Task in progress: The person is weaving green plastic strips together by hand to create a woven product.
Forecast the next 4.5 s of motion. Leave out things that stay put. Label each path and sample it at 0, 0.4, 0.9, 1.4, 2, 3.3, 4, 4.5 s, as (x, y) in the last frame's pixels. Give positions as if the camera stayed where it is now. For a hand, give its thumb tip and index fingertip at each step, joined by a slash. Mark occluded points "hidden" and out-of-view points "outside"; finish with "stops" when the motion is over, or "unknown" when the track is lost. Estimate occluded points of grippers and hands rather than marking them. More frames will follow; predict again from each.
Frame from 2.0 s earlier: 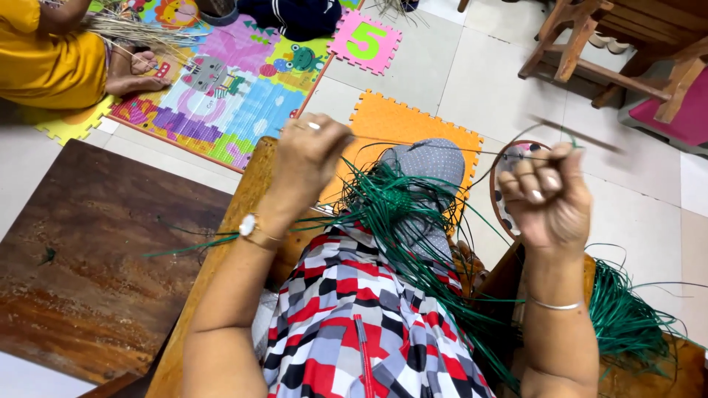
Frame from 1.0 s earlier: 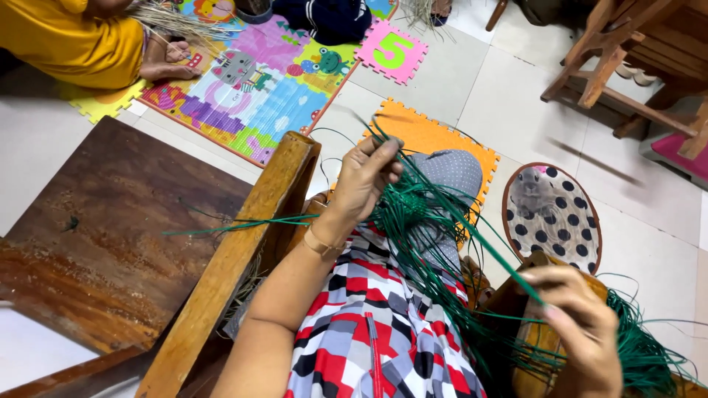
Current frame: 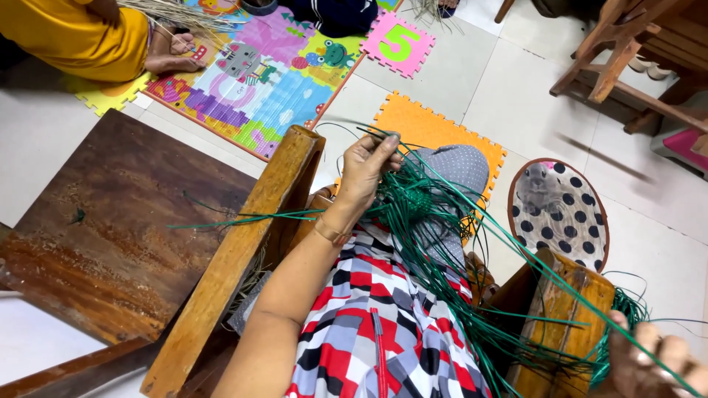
green woven piece with loose strands: (413, 201) (413, 201) (413, 201) (413, 201) (399, 196) stops
single green plastic strip: (514, 243) (512, 240) (496, 194) (442, 190) (394, 189) hidden hidden hidden
left hand: (395, 141)/(398, 140) (373, 131)/(375, 127) (317, 104)/(312, 103) (354, 153)/(358, 140) (369, 191)/(369, 188) (390, 200)/(390, 199) stops
right hand: (677, 378)/(666, 389) (688, 380)/(670, 381) outside/(706, 332) (474, 192)/(467, 193) (421, 189)/(418, 190) (410, 194)/(408, 191) (409, 207)/(406, 181) (408, 210)/(408, 177)

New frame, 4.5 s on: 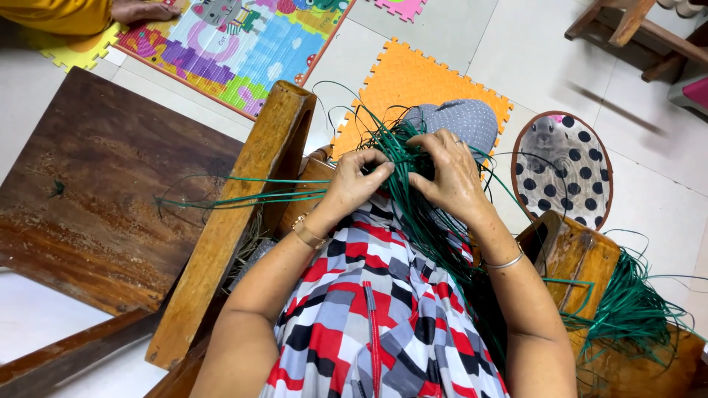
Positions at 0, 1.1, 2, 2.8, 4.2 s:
left hand: (391, 165)/(393, 166) (401, 160)/(402, 163) (401, 160)/(408, 160) (406, 160)/(406, 158) (406, 160)/(404, 166)
right hand: (408, 180)/(409, 144) (421, 160)/(409, 153) (411, 160)/(415, 157) (413, 155)/(412, 146) (420, 161)/(421, 161)

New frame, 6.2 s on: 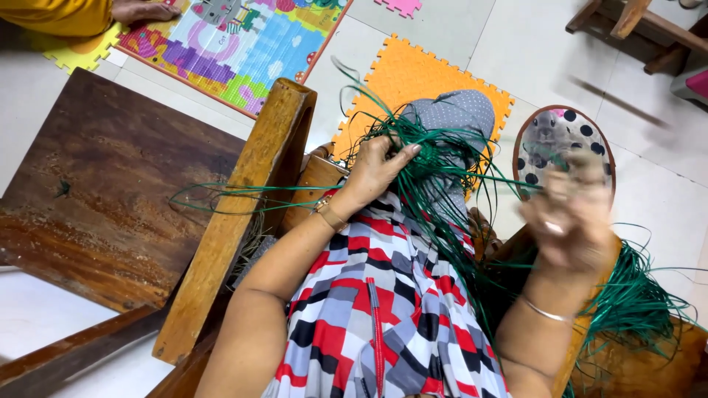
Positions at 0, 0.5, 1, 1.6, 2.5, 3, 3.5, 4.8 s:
bundle of green plastic strips: (633, 296) (633, 296) (633, 296) (633, 296) (629, 304) outside (640, 252) (613, 248)
left hand: (416, 147)/(398, 160) (406, 142)/(393, 170) (421, 159)/(405, 172) (410, 154)/(390, 173) (373, 146)/(371, 137) (452, 171)/(458, 166) (484, 168)/(491, 168) (513, 187)/(508, 196)
right hand: (561, 200)/(572, 161) (643, 229)/(687, 206) (416, 226)/(415, 205) (513, 345)/(507, 310) (583, 306)/(597, 314) (649, 299)/(662, 317) (590, 283)/(598, 293) (576, 286)/(585, 292)

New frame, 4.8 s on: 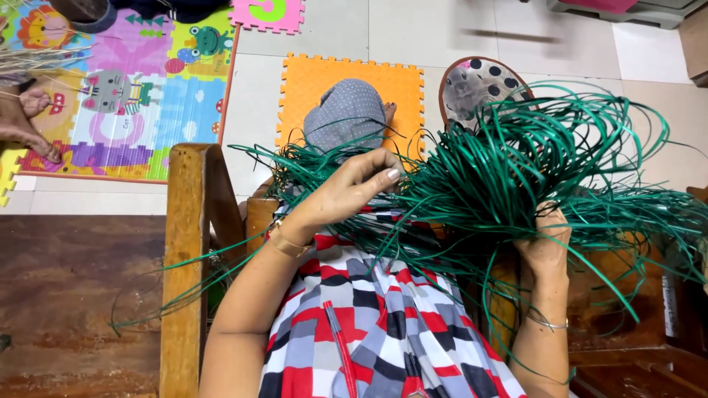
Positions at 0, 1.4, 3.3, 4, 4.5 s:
bundle of green plastic strips: (525, 179) (519, 183) (597, 233) (512, 293) (512, 293)
single green plastic strip: hidden hidden hidden (397, 180) (400, 161)
left hand: (397, 172)/(401, 180) (424, 171)/(432, 165) unknown
right hand: (516, 224)/(524, 226) (511, 227)/(523, 229) (564, 267)/(587, 278) (427, 200)/(413, 180) (411, 180)/(413, 181)

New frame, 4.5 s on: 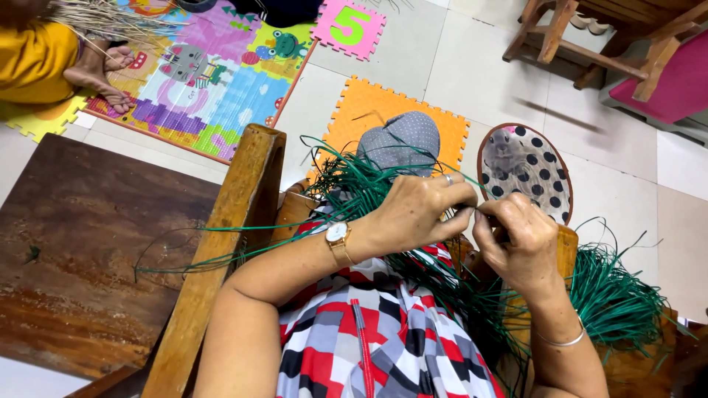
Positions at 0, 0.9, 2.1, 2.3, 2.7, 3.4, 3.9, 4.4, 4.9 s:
single green plastic strip: (476, 190) (432, 170) (440, 202) (437, 202) (405, 191) (365, 199) (435, 233) (442, 223) (461, 213)
left hand: (469, 207)/(471, 206) (321, 110)/(325, 115) (438, 207)/(440, 208) (423, 187)/(424, 185) (322, 122)/(325, 123) (133, 110)/(134, 108) (420, 222)/(426, 210) (437, 231)/(441, 226) (424, 234)/(425, 235)
right hand: (476, 211)/(478, 212) (545, 226)/(537, 236) (448, 216)/(442, 224) (452, 218)/(445, 226) (475, 248)/(469, 258) (567, 274)/(560, 275) (449, 239)/(448, 236) (430, 231)/(428, 239) (432, 236)/(422, 232)

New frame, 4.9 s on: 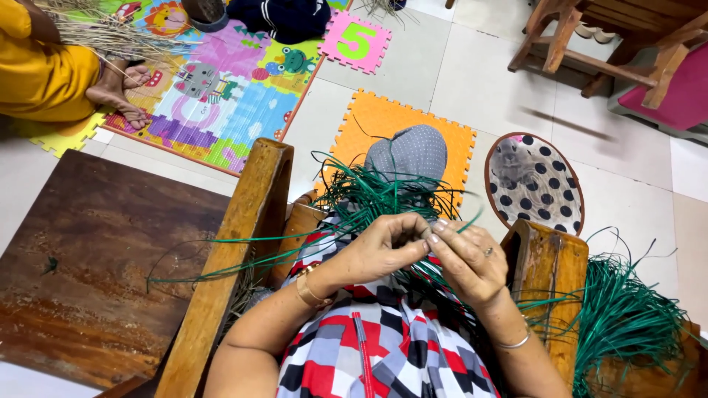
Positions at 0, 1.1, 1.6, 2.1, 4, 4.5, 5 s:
single green plastic strip: (465, 223) (531, 200) (522, 198) (429, 110) (483, 210) (473, 195) (486, 216)
left hand: (428, 244)/(429, 245) (347, 173)/(345, 173) (312, 167)/(311, 166) (310, 161)/(306, 167) (332, 140)/(332, 142) (233, 129)/(231, 129) (261, 135)/(256, 119)

